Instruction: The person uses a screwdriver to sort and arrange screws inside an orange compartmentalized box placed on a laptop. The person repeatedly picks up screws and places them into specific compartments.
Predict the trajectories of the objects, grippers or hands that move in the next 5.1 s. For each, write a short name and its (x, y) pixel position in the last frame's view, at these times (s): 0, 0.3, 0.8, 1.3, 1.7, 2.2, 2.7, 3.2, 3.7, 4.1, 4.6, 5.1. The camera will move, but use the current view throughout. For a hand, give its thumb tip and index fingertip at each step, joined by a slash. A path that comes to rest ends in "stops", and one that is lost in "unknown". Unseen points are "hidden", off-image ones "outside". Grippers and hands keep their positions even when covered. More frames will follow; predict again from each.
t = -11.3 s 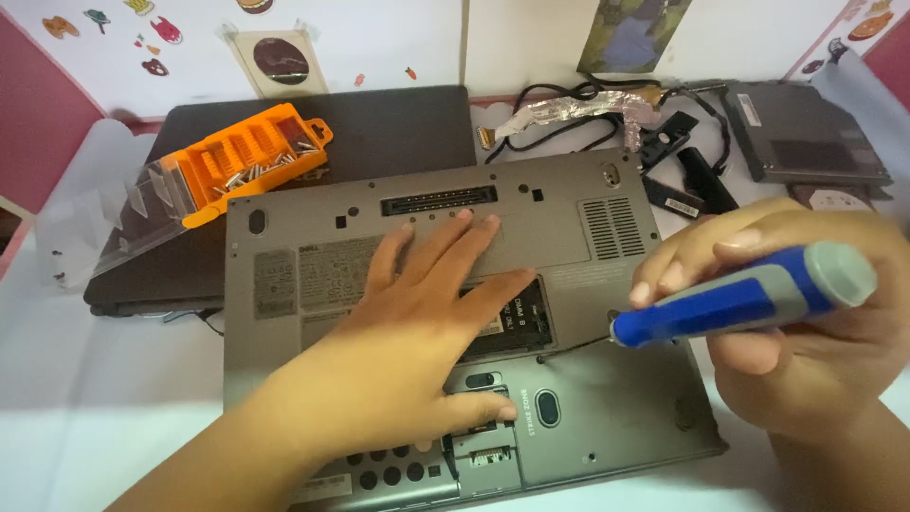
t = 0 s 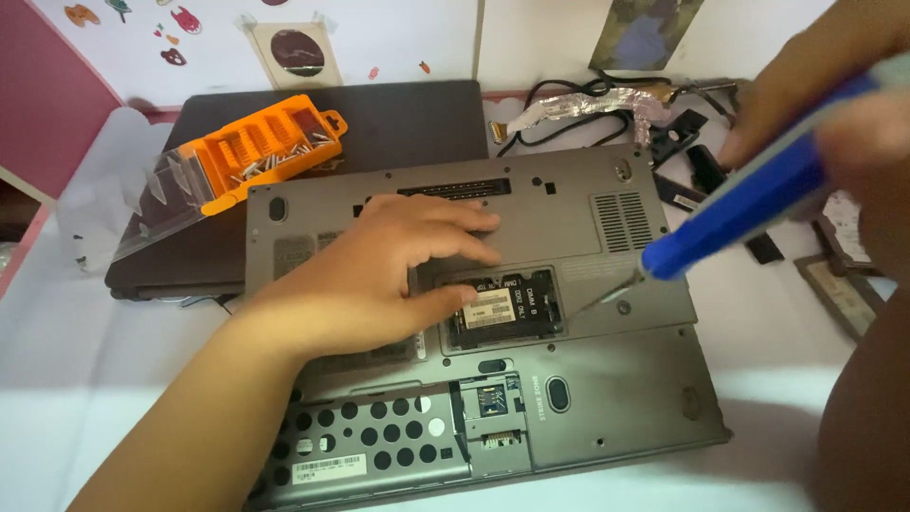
blue and grey screwdriver: (725, 220) (689, 161) (652, 123) (601, 222) (605, 225) (609, 221) (670, 170) (725, 161) (688, 237) (673, 274) (677, 278) (681, 260)
orange compartment box with clear lid: (245, 158) (245, 158) (245, 158) (245, 158) (245, 158) (226, 139) (313, 134) (493, 266) stops
left hand: (468, 294)/(502, 262) (490, 340)/(511, 274) (465, 267)/(482, 267) (168, 173)/(207, 164) (221, 160)/(233, 120) (263, 176)/(185, 132) (336, 201)/(271, 103) (471, 336)/(447, 200) (466, 344)/(453, 192) (463, 351)/(457, 189) stops
right hand: (817, 152)/(749, 121) (793, 14)/(717, 94) outside/(712, 23) (671, 124)/(614, 190) (680, 124)/(623, 187) (690, 118)/(627, 187) (823, 95)/(698, 136) (877, 86)/(803, 105) (730, 239)/(753, 188) (718, 282)/(736, 235) (714, 280)/(736, 238) (732, 263)/(744, 226)

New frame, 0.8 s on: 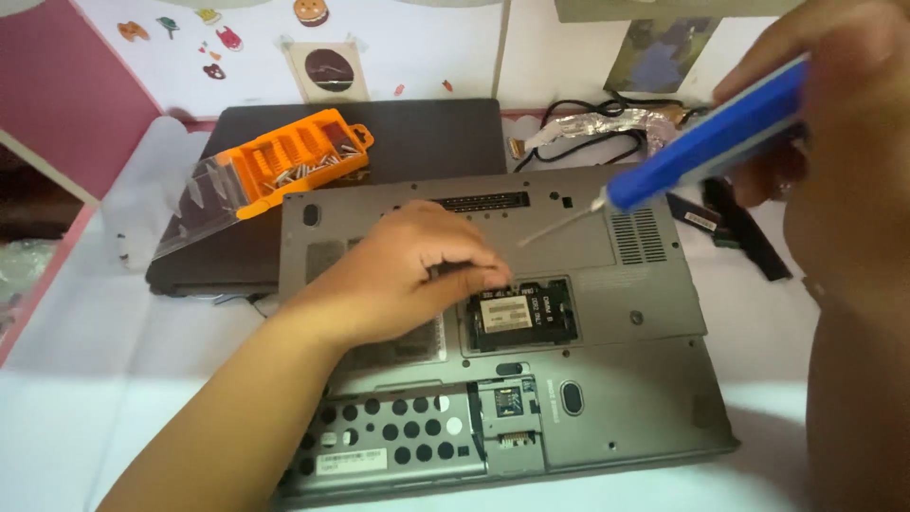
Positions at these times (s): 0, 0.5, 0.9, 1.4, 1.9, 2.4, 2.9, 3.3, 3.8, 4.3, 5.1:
blue and grey screwdriver: (682, 159) (628, 247) (632, 250) (636, 246) (696, 201) (750, 195) (715, 263) (701, 297) (704, 301) (708, 284) (755, 274)
orange compartment box with clear lid: (277, 165) (277, 165) (277, 165) (291, 158) (391, 160) (534, 282) stops
left hand: (502, 282)/(516, 284) (228, 185)/(262, 178) (276, 175)/(287, 139) (311, 191)/(243, 149) (384, 217)/(331, 127) (500, 349)/(483, 220) (494, 357)/(489, 213) (491, 363)/(494, 210) stops
right hand: (851, 38)/(739, 73) (698, 159)/(641, 218) (706, 160)/(650, 216) (717, 154)/(654, 215) (843, 138)/(724, 171) (894, 134)/(824, 148) (755, 267)/(777, 222) (743, 306)/(761, 263) (740, 304)/(761, 267) (757, 290)/(768, 256) (863, 273)/(857, 235)

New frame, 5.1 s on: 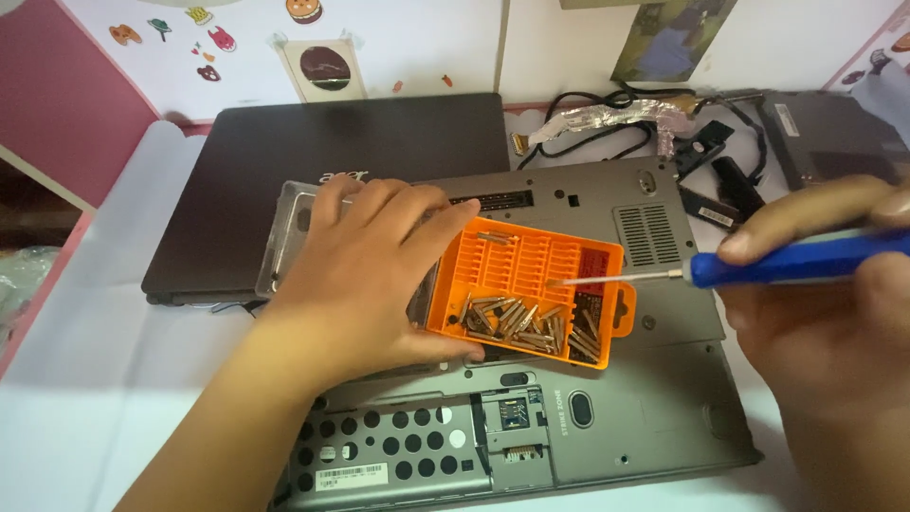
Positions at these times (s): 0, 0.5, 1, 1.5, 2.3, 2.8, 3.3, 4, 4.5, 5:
blue and grey screwdriver: (754, 266) (687, 304) (691, 300) (707, 266) (689, 212) (681, 287) (674, 303) (656, 310) (685, 288) (716, 289)
right hand: (873, 263)/(866, 221) (743, 310)/(753, 266) (763, 308)/(758, 269) (783, 263)/(790, 239) (764, 152)/(748, 178) (725, 307)/(741, 267) (723, 325)/(732, 289) (710, 315)/(714, 285) (755, 300)/(747, 273) (793, 321)/(803, 287)

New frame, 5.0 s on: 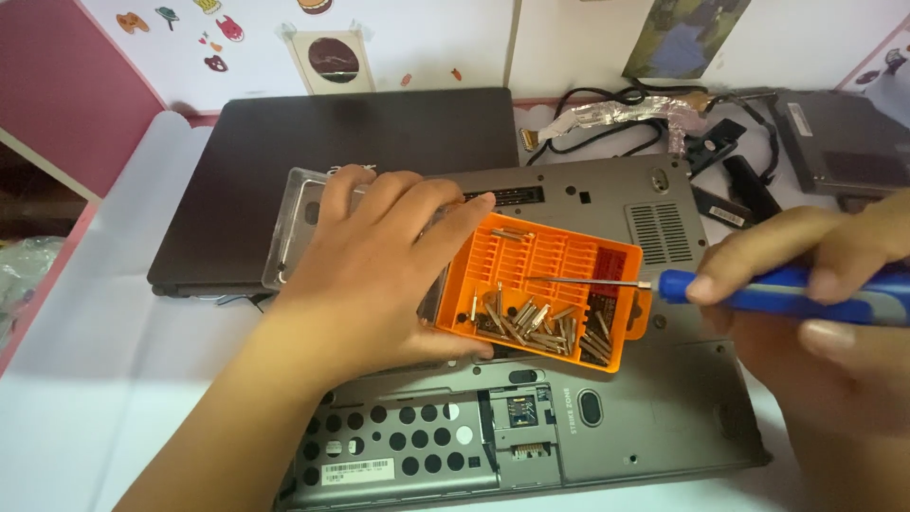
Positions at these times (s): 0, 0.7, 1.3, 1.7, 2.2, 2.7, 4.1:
blue and grey screwdriver: (732, 290) (817, 295) (626, 330) (578, 328) (545, 308) (611, 296) (699, 285)
orange compartment box with clear lid: (518, 287) (522, 314) (529, 328) (521, 337) (508, 340) (530, 337) (543, 335)
grey Dell laptop: (510, 336) (510, 336) (500, 329) (489, 332) stops
small silver screwdriver bit: hidden hidden hidden hidden hidden (562, 264) (598, 276)
left hand: (484, 362)/(482, 200) (494, 393)/(489, 230) (508, 406)/(493, 264) (517, 419)/(482, 288) (513, 427)/(483, 292) (514, 423)/(485, 283) (518, 424)/(490, 274)
right hand: (812, 325)/(823, 290) (762, 353)/(808, 355) (574, 325)/(569, 307) (540, 306)/(521, 295) (542, 309)/(546, 299) (583, 285)/(570, 260) (633, 290)/(609, 278)

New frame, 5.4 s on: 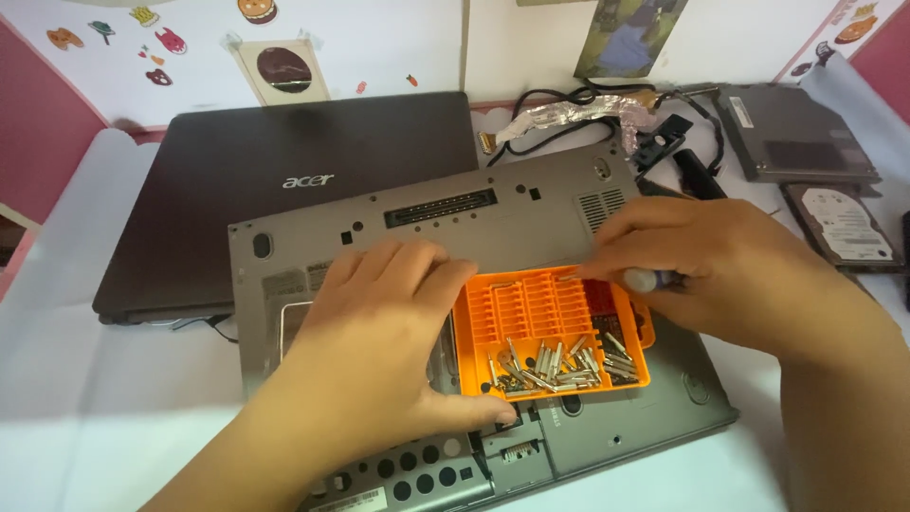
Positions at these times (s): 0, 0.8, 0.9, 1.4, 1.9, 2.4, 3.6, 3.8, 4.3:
blue and grey screwdriver: (658, 280) (648, 278) (649, 278) (668, 271) (660, 346) (637, 362) (658, 286) (642, 300) (638, 307)
right hand: (643, 276)/(579, 272) (657, 279)/(577, 279) (649, 276)/(580, 278) (615, 279)/(594, 271) (590, 370)/(582, 364) (609, 385)/(605, 378) (605, 288)/(588, 292) (619, 298)/(584, 302) (656, 300)/(581, 296)

